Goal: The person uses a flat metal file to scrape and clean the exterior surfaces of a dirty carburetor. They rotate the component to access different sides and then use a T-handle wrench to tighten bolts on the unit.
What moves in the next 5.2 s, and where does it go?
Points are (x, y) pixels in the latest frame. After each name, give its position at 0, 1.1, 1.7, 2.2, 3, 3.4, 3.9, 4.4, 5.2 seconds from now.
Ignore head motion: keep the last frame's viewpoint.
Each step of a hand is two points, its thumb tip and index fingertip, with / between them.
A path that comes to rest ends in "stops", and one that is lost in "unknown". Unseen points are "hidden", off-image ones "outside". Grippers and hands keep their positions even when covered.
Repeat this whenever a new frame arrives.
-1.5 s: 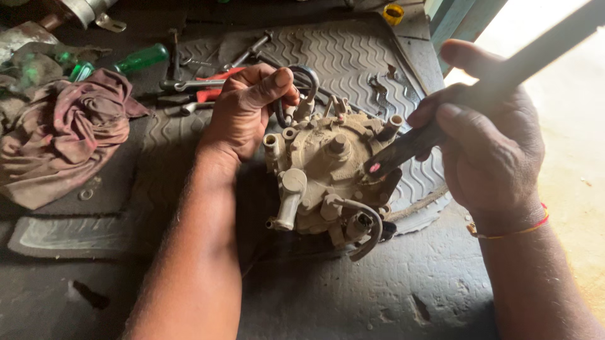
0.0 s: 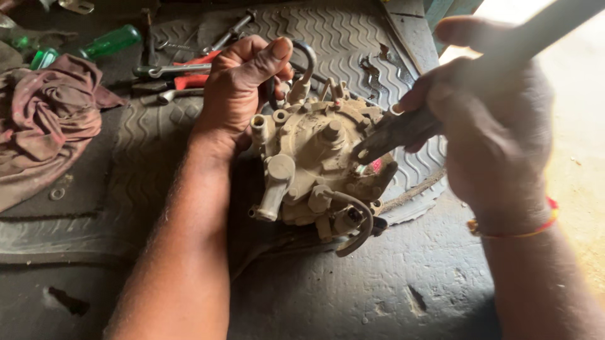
dirty metal carburetor: (321, 168) (319, 165) (321, 166) (322, 168) (316, 164) (318, 162) (315, 163) stops
long flat metal file blade: (487, 77) (502, 70) (500, 71) (489, 70) (517, 104) (514, 107) (503, 100) (507, 119) (495, 119)
right hand: (453, 87)/(460, 31) (433, 76)/(445, 43) (434, 83)/(434, 61) (434, 79)/(432, 51) (477, 106)/(483, 77) (476, 106)/(479, 76) (451, 119)/(455, 87) (488, 117)/(494, 89) (445, 130)/(450, 98)

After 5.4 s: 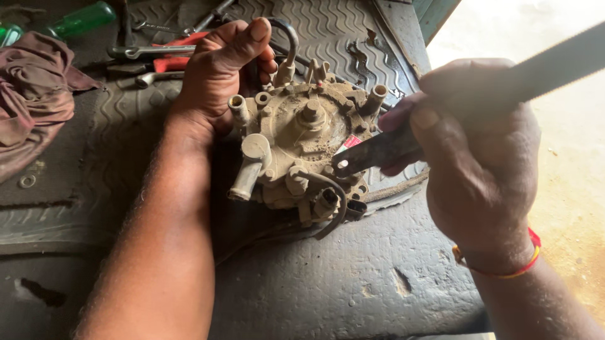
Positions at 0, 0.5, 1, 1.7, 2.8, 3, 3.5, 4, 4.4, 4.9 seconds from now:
dirty metal carburetor: (303, 146) (304, 149) (300, 150) (301, 157) (307, 152) (307, 153) (304, 150) (291, 151) stops
long flat metal file blade: (475, 104) (462, 137) (479, 164) (449, 143) (434, 142) (425, 147) (416, 149) (427, 137) (458, 127) (487, 137)
left hand: (259, 27)/(258, 54) (257, 32)/(259, 58) (253, 28)/(253, 53) (250, 34)/(249, 58) (255, 29)/(255, 56) (254, 28)/(256, 55) (248, 27)/(249, 49) (240, 24)/(242, 51) stops
right hand: (427, 104)/(428, 84) (384, 166)/(408, 119) (387, 176)/(394, 154) (384, 166)/(399, 139) (329, 156)/(338, 141) (327, 149)/(329, 130) (328, 156)/(333, 133) (329, 157)/(339, 133) (378, 146)/(378, 116) (375, 141)/(382, 121)

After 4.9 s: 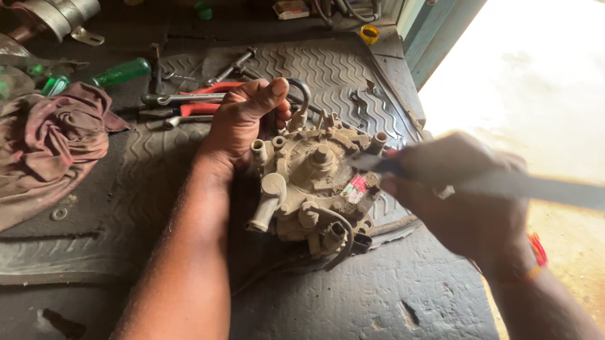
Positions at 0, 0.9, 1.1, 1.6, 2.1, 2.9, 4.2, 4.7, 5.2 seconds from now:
dirty metal carburetor: (314, 187) (316, 185) (316, 184) (319, 182) (316, 181) (315, 183) (312, 167) stops
long flat metal file blade: (484, 179) (489, 161) (504, 161) (470, 113) (460, 108) (498, 130) (533, 164) (513, 176) (511, 185)
right hand: (389, 179)/(395, 163) (405, 162)/(418, 154) (419, 150)/(435, 154) (393, 172)/(388, 159) (390, 167)/(389, 156) (402, 176)/(404, 177) (428, 197)/(429, 187) (418, 208)/(419, 199) (416, 207)/(416, 196)

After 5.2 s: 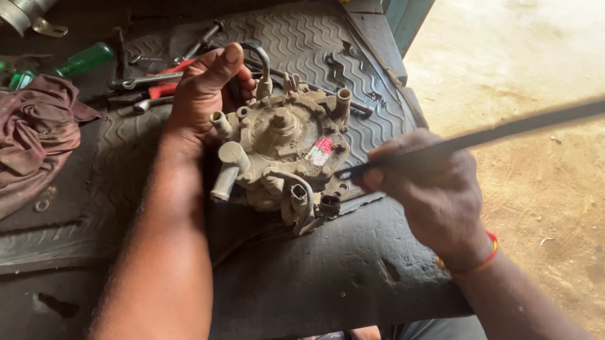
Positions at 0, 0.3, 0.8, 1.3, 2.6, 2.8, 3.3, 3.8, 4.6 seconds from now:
dirty metal carburetor: (278, 149) (279, 157) (279, 158) (277, 159) (282, 160) (282, 161) (285, 160) (284, 162) (278, 162)
long flat metal file blade: (468, 141) (453, 116) (405, 108) (424, 94) (396, 143) (399, 139) (388, 133) (392, 145) (379, 130)
left hand: (231, 51)/(239, 74) (227, 56)/(237, 79) (222, 58)/(229, 81) (223, 59)/(230, 78) (220, 60)/(231, 78) (218, 62)/(228, 80) (223, 59)/(232, 78) (224, 60)/(231, 79) (216, 62)/(226, 82)
right hand: (374, 175)/(373, 163) (383, 153)/(375, 135) (327, 159)/(325, 157) (331, 140)/(325, 140) (307, 147)/(304, 147) (333, 149)/(313, 129) (333, 137)/(334, 140) (302, 143)/(317, 160) (286, 144)/(299, 136)

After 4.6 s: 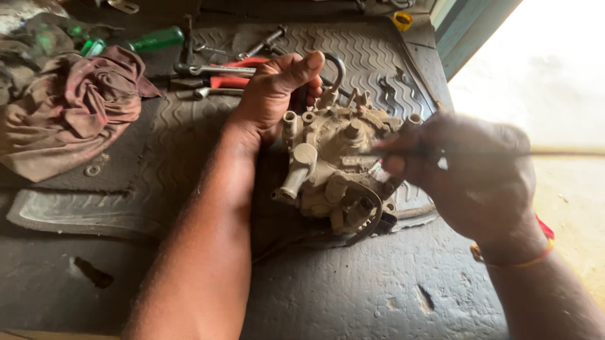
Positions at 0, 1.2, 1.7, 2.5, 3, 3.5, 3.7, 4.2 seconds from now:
long flat metal file blade: (492, 153) (492, 158) (515, 178) (502, 143) (479, 156) (463, 50) (452, 58) (423, 44)
left hand: (313, 60)/(309, 79) (315, 64)/(311, 84) (317, 60)/(313, 80) (322, 63)/(315, 82) (326, 57)/(318, 78) (324, 50)/(315, 74) stops
right hand: (386, 149)/(398, 144) (407, 155)/(408, 161) (402, 159)/(413, 164) (420, 151)/(427, 153) (377, 159)/(388, 147) (353, 111)/(351, 98) (342, 131)/(340, 117) (352, 99)/(347, 84)

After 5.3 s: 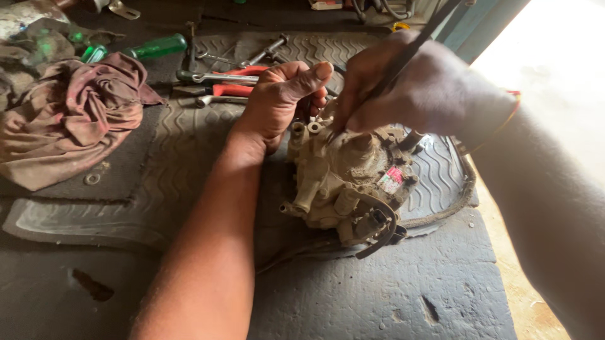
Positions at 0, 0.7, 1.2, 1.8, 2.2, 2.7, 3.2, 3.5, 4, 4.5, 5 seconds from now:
dirty metal carburetor: (348, 176) (349, 176) (356, 178) (355, 179) (351, 178) (348, 178) (346, 176) (346, 176) (348, 178) (372, 153) (377, 118)
long flat metal file blade: (402, 59) (427, 58) (498, 65) (527, 120) (534, 138) (530, 112) (527, 164) (538, 161) (555, 146) (549, 142) (544, 138)
left hand: (322, 69)/(315, 91) (328, 68)/(319, 90) (337, 72)/(326, 93) (334, 73)/(323, 92) (329, 71)/(321, 90) (328, 70)/(318, 91) (324, 71)/(316, 90) (325, 69)/(317, 88) (333, 67)/(321, 86) (423, 36)/(372, 48) (459, 41)/(411, 24)
right hand: (356, 127)/(346, 121) (356, 115)/(360, 107) (380, 116)/(390, 114) (409, 144)/(420, 137) (414, 147)/(422, 146) (409, 120)/(419, 125) (417, 145)/(428, 151) (417, 134)/(429, 144) (478, 101)/(477, 109) (453, 110)/(451, 116) (451, 107)/(450, 113)

